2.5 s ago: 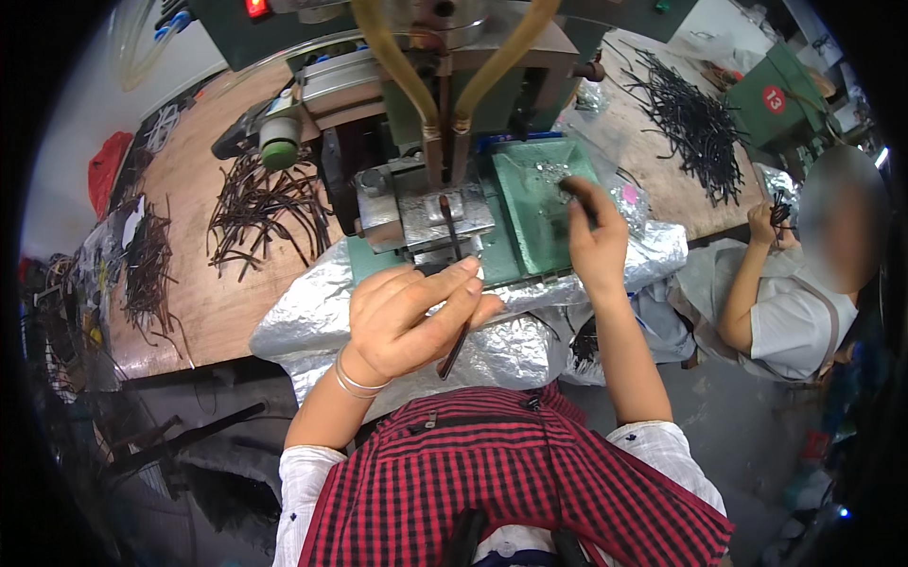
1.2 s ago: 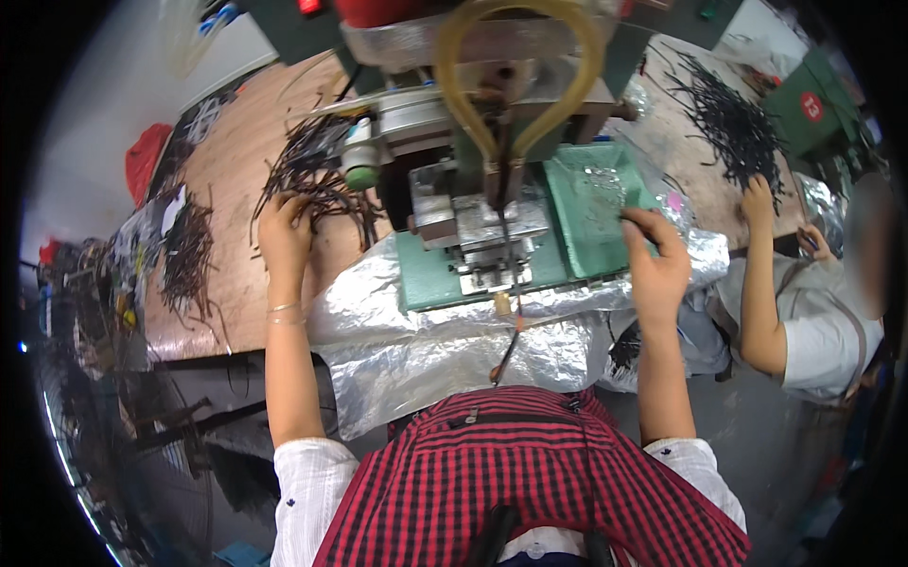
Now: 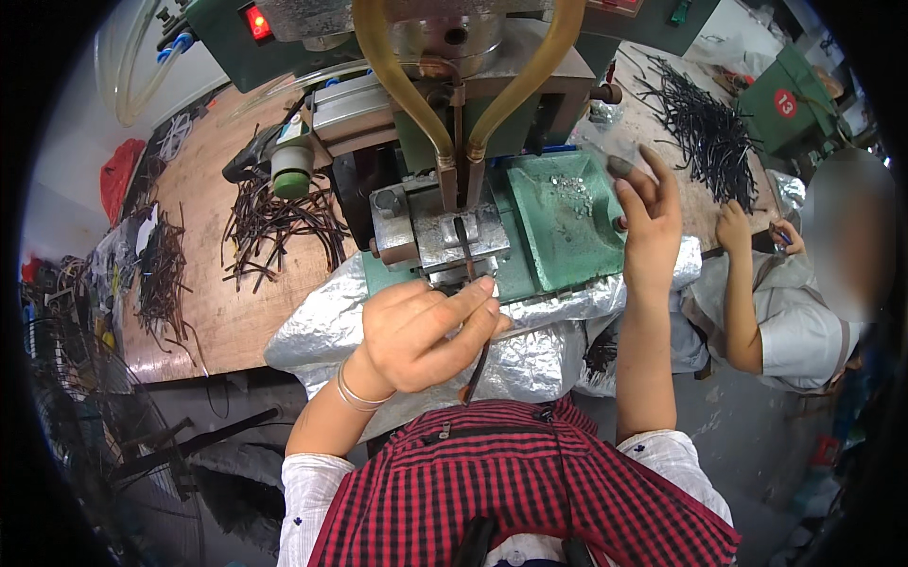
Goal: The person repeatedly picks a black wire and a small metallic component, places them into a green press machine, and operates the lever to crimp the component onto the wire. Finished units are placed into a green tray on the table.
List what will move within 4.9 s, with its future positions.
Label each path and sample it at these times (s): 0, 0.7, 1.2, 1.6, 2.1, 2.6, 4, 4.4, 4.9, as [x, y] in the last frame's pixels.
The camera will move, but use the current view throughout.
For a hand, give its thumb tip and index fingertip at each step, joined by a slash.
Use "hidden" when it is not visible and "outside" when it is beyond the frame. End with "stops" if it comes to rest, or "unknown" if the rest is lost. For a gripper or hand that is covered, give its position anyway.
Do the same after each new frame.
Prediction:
dark eyeglass temple arm: [477, 293] [479, 315] [479, 315] [479, 315] hidden hidden hidden hidden hidden
dark eyeglass temple arm: hidden hidden hidden [258, 250] [265, 311] [481, 314] [515, 324] [515, 324] hidden
left hand: [496, 318]/[495, 303] [340, 337]/[333, 322] [274, 231]/[275, 229] [267, 246]/[263, 243] [362, 232]/[348, 229] [486, 285]/[479, 280] [493, 474]/[534, 477] [259, 251]/[245, 231] [282, 221]/[279, 210]
right hand: [612, 186]/[629, 157] [587, 221]/[588, 213] [590, 232]/[587, 221] [501, 206]/[507, 182] [489, 260]/[499, 177] [599, 210]/[602, 180] [574, 227]/[575, 217] [530, 228]/[555, 201] [466, 221]/[499, 165]

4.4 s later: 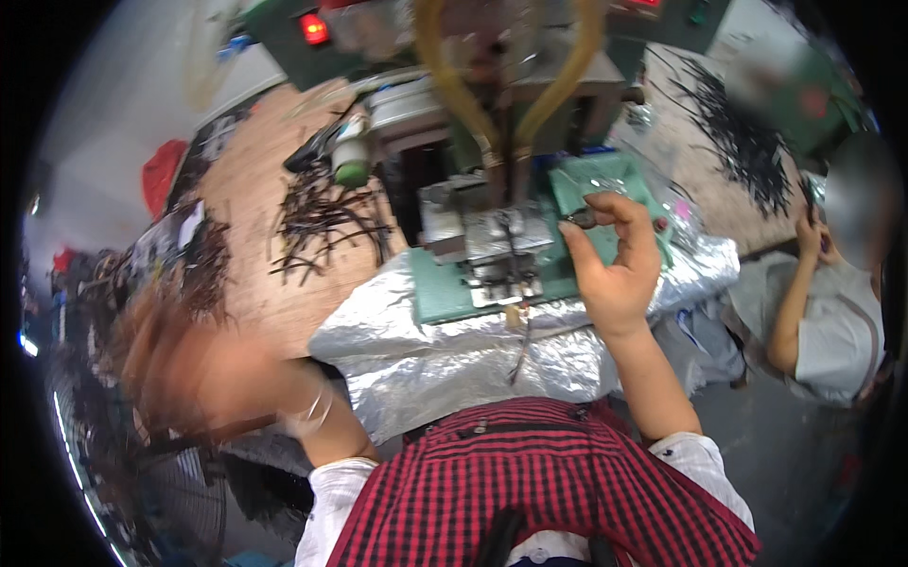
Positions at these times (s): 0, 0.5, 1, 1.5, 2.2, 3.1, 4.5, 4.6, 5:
dark eyeglass temple arm: hidden hidden [288, 227] [292, 235] [264, 269] [509, 301] [520, 308] stops
left hand: [301, 255]/[287, 236] [321, 228]/[318, 217] [340, 199]/[336, 179] [330, 210]/[325, 185] [292, 249]/[308, 208] [498, 264]/[525, 293] [339, 200]/[328, 193] [329, 223]/[325, 210] [328, 251]/[337, 235]
right hand: [563, 227]/[585, 200] [500, 223]/[529, 166] [494, 221]/[522, 146] [491, 227]/[529, 158] [496, 225]/[530, 163] [650, 195]/[647, 169] [632, 241]/[631, 230] [597, 227]/[598, 213] [502, 219]/[525, 165]

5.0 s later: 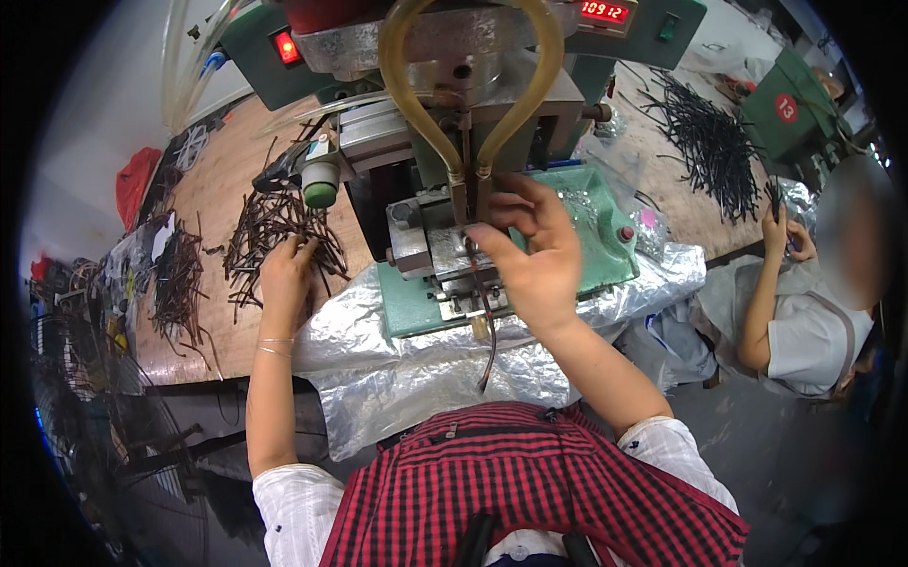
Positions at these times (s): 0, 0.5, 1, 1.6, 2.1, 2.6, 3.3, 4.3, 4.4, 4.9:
dark eyeglass temple arm: hidden [254, 255] [238, 274] [220, 298] [278, 246] [275, 221] [487, 326] stops
left hand: [303, 258]/[312, 242] [244, 254]/[264, 230] [269, 201]/[293, 171] [222, 294]/[246, 278] [284, 238]/[291, 223] [323, 213]/[326, 200] [498, 305]/[493, 291] [318, 403]/[317, 404] [316, 407]/[314, 406] [330, 260]/[326, 255]
right hand: [475, 231]/[499, 179] [532, 224]/[544, 183] [571, 257]/[577, 250] [580, 236]/[578, 223] [463, 237]/[492, 208] [462, 239]/[496, 197] [590, 256]/[594, 245] [593, 255]/[596, 243] [563, 249]/[565, 235] [482, 229]/[504, 190]

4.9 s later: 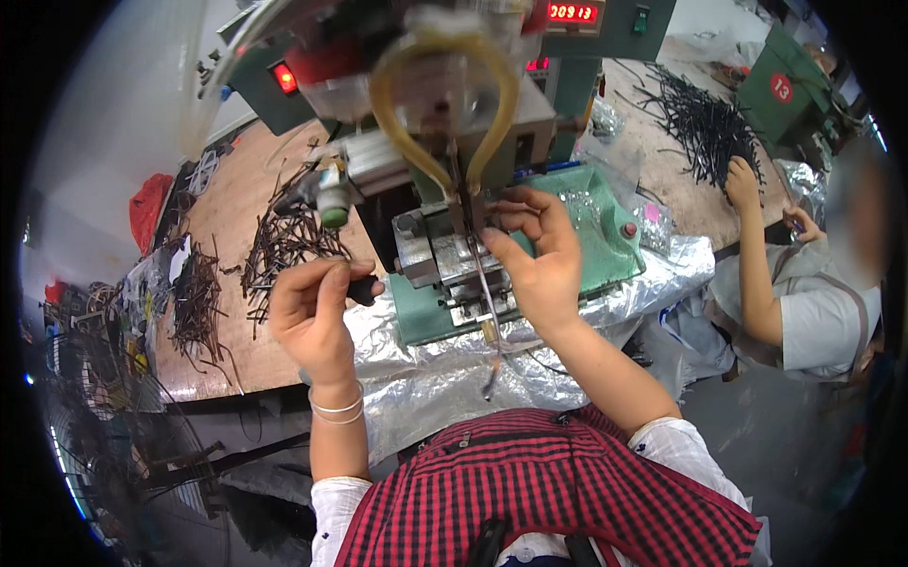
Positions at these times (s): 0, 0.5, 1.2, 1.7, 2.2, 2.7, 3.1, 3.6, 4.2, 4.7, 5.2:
dark eyeglass temple arm: hidden hidden hidden [354, 380] [490, 308] [481, 316] [494, 319] [494, 319] [494, 319] hidden hidden
dark eyeglass temple arm: hidden hidden hidden hidden hidden hidden hidden hidden [339, 259] [325, 292] [485, 320]
left hand: [343, 268]/[339, 264] [538, 280]/[551, 251] [322, 277]/[324, 265] [359, 335]/[361, 332] [521, 343]/[499, 331] [506, 336]/[484, 337] [342, 323]/[344, 310] [310, 250]/[305, 237] [328, 244]/[346, 254] [383, 256]/[369, 250] [490, 294]/[492, 284]
right hand: [487, 233]/[505, 194] [552, 224]/[542, 194] [585, 227]/[582, 218] [576, 239]/[581, 234] [594, 229]/[594, 220] [569, 189]/[568, 181] [571, 212]/[568, 202] [592, 263]/[591, 253] [492, 229]/[506, 197] [484, 272]/[500, 203] [627, 216]/[622, 195]

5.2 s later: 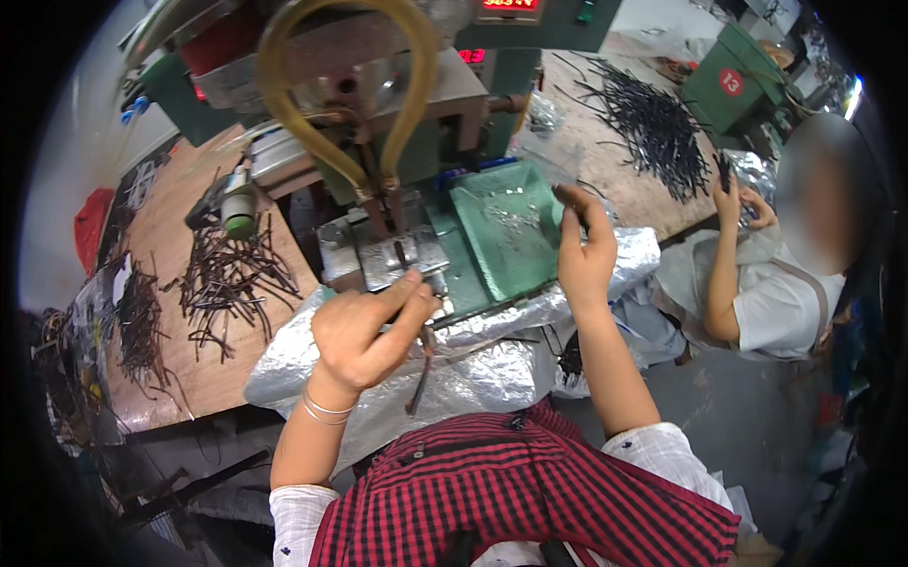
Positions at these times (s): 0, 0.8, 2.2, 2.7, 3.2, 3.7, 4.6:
dark eyeglass temple arm: [426, 326] [478, 303] hidden hidden hidden hidden hidden
dark eyeglass temple arm: hidden [203, 339] hidden [429, 327] [449, 324] [449, 324] hidden
left hand: [426, 302]/[426, 293] [205, 351]/[203, 336] [346, 312]/[342, 305] [435, 308]/[431, 297] [341, 339]/[337, 320] [254, 280]/[250, 270] [237, 255]/[227, 244]
right hand: [569, 213]/[563, 192] [526, 227]/[524, 217] [454, 219]/[454, 181] [538, 223]/[537, 213] [534, 236]/[535, 230] [576, 243]/[575, 231] [414, 269]/[430, 196]

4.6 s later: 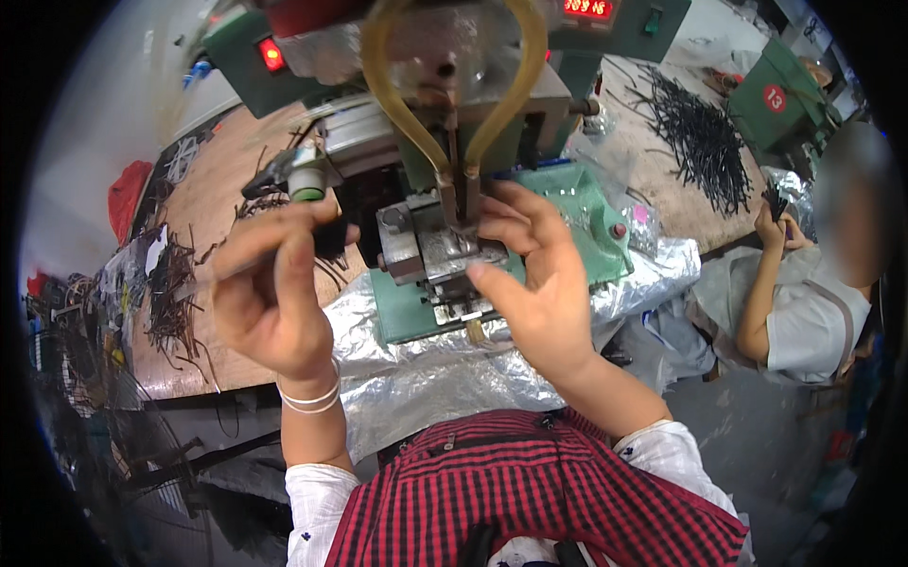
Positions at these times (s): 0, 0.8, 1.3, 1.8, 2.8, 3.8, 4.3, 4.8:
dark eyeglass temple arm: [270, 255] [471, 330] [450, 327] [429, 323] hidden hidden hidden hidden
dark eyeglass temple arm: hidden hidden hidden hidden [362, 307] [274, 223] [478, 315] [470, 327]
left hand: [298, 230]/[289, 217] [482, 324]/[484, 311] [224, 304]/[219, 296] [250, 281]/[251, 275] [398, 296]/[386, 275] [320, 208]/[318, 203] [485, 308]/[487, 299] [483, 311]/[477, 296]
right hand: [475, 259]/[495, 189] [570, 248]/[582, 247] [575, 239]/[576, 232] [579, 256]/[582, 246] [469, 272]/[487, 187] [476, 231]/[495, 182] [566, 249]/[554, 229] [558, 261]/[564, 253]

